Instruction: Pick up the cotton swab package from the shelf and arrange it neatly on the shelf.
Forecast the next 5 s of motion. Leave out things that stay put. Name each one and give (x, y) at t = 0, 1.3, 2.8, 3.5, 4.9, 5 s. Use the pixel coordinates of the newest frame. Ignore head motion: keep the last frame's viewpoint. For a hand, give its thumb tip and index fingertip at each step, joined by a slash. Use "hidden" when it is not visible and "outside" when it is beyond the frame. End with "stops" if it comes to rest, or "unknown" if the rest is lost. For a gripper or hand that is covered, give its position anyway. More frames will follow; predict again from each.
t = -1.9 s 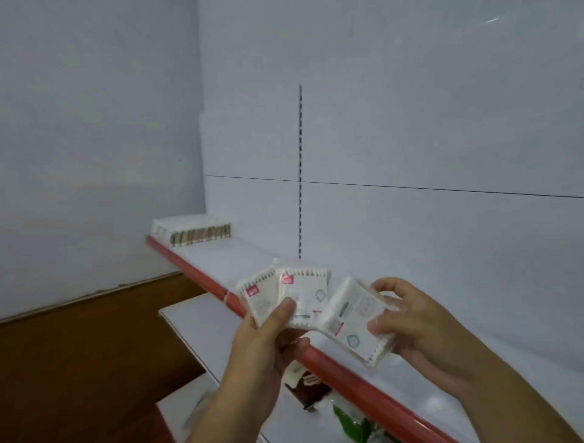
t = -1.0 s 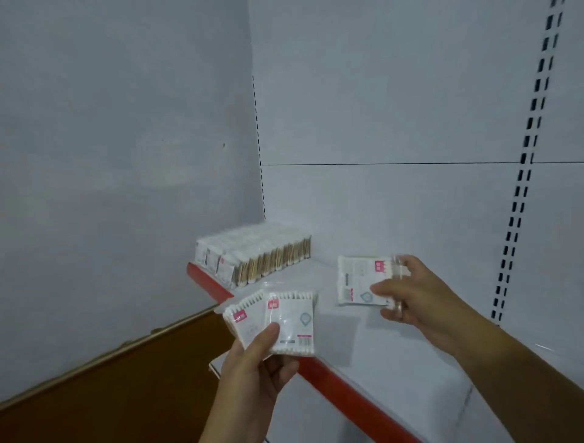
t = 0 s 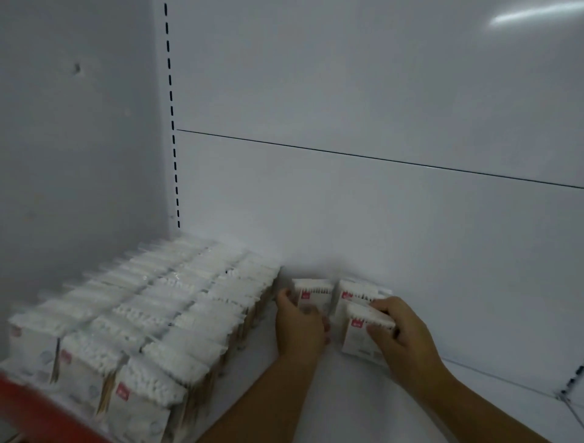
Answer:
cotton swab packet with pink logo: (312, 295) (295, 291) stops
cotton swab packet with pink logo: (358, 296) (337, 304) hidden hidden hidden hidden
cotton swab packet with pink logo: (367, 332) (381, 316) hidden hidden hidden hidden
left hand: (308, 307)/(298, 288) (330, 326)/(338, 310) outside unknown
right hand: (369, 324)/(368, 316) (390, 313)/(397, 296) outside unknown

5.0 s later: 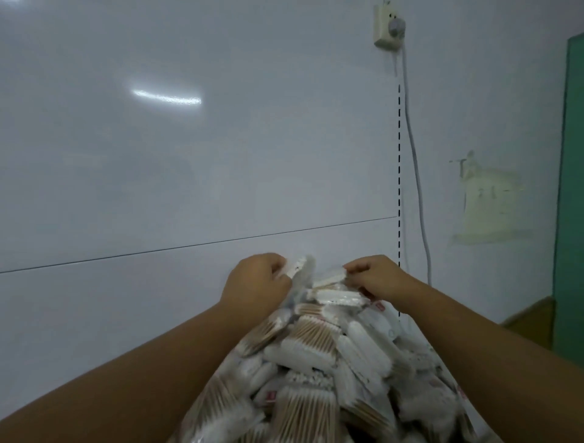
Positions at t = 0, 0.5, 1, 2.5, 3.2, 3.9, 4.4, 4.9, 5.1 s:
cotton swab packet with pink logo: (297, 272) (217, 277) (170, 267) hidden hidden hidden hidden hidden hidden
cotton swab packet with pink logo: (330, 277) (300, 241) (215, 275) hidden hidden hidden hidden hidden hidden
cotton swab packet with pink logo: (339, 297) (339, 297) (339, 297) outside hidden hidden hidden hidden hidden
left hand: (283, 275)/(282, 281) (194, 264)/(210, 272) (198, 275)/(195, 254) unknown
right hand: (346, 280)/(339, 275) (318, 224)/(309, 232) (277, 249)/(277, 251) unknown

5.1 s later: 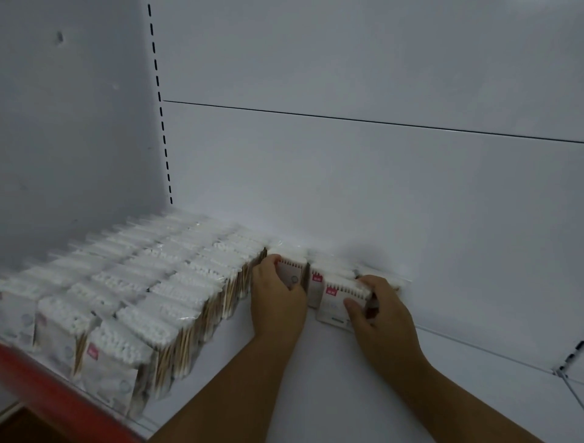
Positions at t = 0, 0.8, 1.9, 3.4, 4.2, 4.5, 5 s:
cotton swab packet with pink logo: (343, 301) (379, 300) hidden hidden hidden hidden hidden
left hand: (290, 283)/(282, 257) (334, 309)/(352, 312) unknown
right hand: (346, 300)/(354, 281) (384, 303)/(394, 284) unknown

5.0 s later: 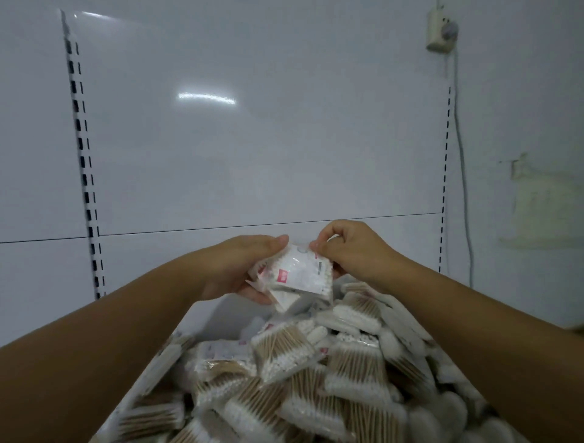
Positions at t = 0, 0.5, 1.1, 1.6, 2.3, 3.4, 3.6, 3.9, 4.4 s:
cotton swab packet with pink logo: (276, 294) (266, 287) (236, 301) (126, 327) hidden hidden hidden hidden hidden
cotton swab packet with pink logo: (301, 271) (289, 263) (257, 275) (156, 289) hidden hidden hidden hidden hidden
cotton swab packet with pink logo: hidden (380, 285) (348, 275) (200, 270) hidden hidden hidden hidden hidden
left hand: (291, 246)/(295, 257) (282, 264)/(283, 249) (253, 274)/(256, 264) (146, 289)/(160, 275) unknown
right hand: (307, 243)/(315, 250) (386, 275)/(394, 282) (355, 257)/(357, 268) (206, 230)/(205, 246) unknown

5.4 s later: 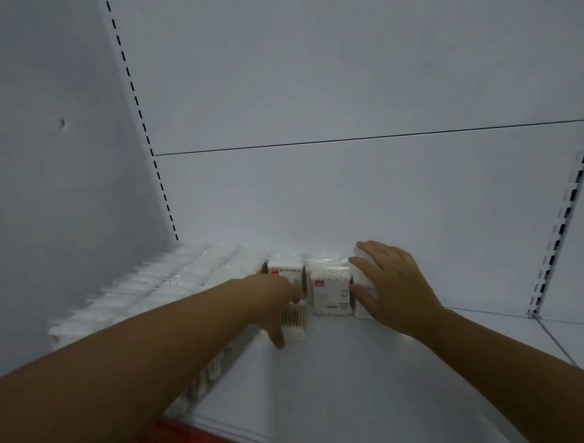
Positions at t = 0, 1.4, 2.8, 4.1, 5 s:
left hand: (283, 342)/(297, 296) (316, 287)/(322, 243) outside outside outside

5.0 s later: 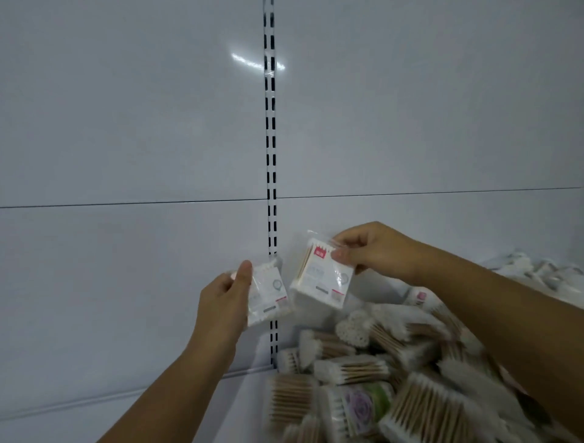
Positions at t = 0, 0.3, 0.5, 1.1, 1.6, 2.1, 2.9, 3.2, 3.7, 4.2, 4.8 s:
cotton swab packet with pink logo: (266, 292) (283, 289) (289, 293) (278, 287) (303, 322) hidden hidden hidden hidden outside outside
cotton swab packet with pink logo: (324, 272) (325, 288) (329, 295) (320, 288) (344, 310) hidden hidden hidden hidden outside outside
cotton swab packet with pink logo: (406, 322) (406, 322) (406, 322) (376, 248) (404, 344) hidden hidden hidden hidden outside outside
left hand: (247, 262)/(255, 287) (307, 272)/(313, 271) (320, 311)/(313, 275) (312, 295)/(301, 273) (360, 371)/(340, 288) unknown
right hand: (330, 255)/(325, 256) (324, 267)/(332, 266) (342, 267)/(351, 272) (387, 260)/(380, 238) (398, 375)/(430, 347) unknown

